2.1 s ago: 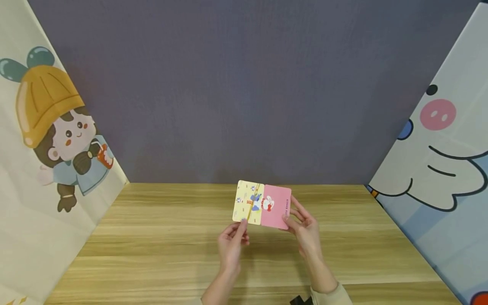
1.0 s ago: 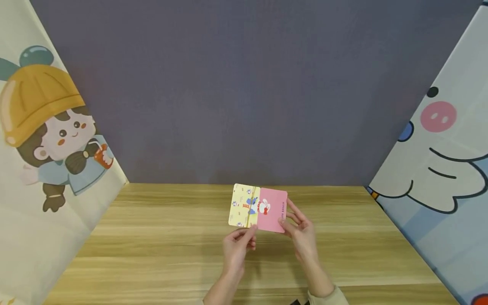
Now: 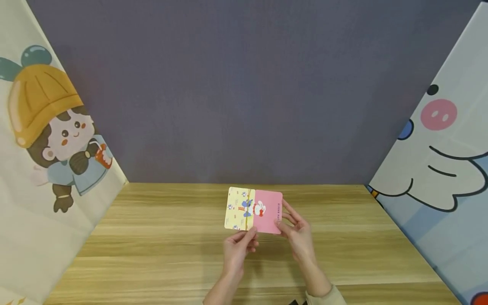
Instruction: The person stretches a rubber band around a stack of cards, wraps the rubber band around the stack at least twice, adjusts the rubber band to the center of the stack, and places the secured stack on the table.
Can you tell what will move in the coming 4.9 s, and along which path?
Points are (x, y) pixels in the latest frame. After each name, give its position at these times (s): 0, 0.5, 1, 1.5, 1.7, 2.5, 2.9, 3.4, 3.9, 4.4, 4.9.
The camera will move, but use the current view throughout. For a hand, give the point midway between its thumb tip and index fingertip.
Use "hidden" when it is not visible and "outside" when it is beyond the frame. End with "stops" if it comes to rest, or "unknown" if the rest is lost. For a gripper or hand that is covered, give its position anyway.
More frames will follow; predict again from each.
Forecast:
pink and yellow card stack: (254, 210) (254, 210) (256, 210) (257, 211) (259, 210) (254, 212) (255, 212) (254, 212) (255, 215) (257, 221) (257, 224)
thin yellow rubber band: (248, 209) (248, 209) (251, 209) (252, 210) (254, 209) (251, 211) (251, 211) (252, 212) (252, 215) (254, 220) (253, 223)
left hand: (257, 234) (250, 233) (251, 233) (256, 234) (253, 232) (262, 235) (252, 235) (259, 236) (270, 246) (254, 228) (249, 203)
right hand: (283, 213) (283, 213) (286, 215) (287, 215) (288, 214) (286, 217) (283, 213) (282, 215) (287, 217) (287, 223) (288, 225)

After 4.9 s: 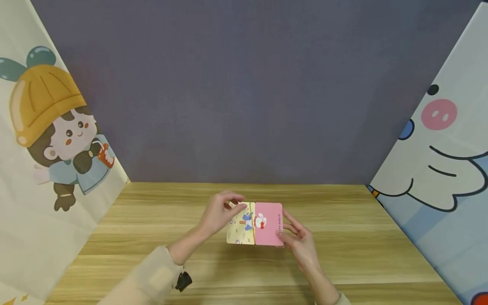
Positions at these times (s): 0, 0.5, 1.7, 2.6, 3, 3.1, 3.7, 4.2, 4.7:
pink and yellow card stack: (255, 224) (254, 226) (257, 217) (259, 213) (258, 213) (258, 213) (261, 212) (266, 206) (268, 197)
thin yellow rubber band: (252, 224) (251, 225) (256, 217) (259, 212) (259, 213) (259, 212) (260, 212) (265, 206) (268, 197)
left hand: (248, 205) (249, 205) (257, 201) (258, 195) (260, 197) (260, 196) (256, 187) (247, 187) (241, 198)
right hand: (285, 225) (281, 225) (283, 215) (285, 211) (284, 211) (284, 211) (287, 210) (292, 205) (294, 197)

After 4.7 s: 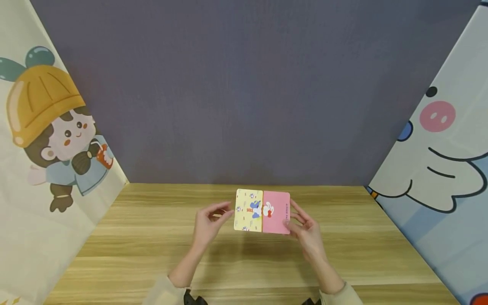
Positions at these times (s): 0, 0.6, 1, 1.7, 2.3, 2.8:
pink and yellow card stack: (262, 211) (260, 209) (257, 210) (254, 210) (252, 213) (253, 216)
thin yellow rubber band: (262, 211) (260, 209) (256, 210) (254, 210) (252, 213) (252, 216)
right hand: (290, 213) (289, 211) (282, 211) (276, 210) (273, 214) (273, 218)

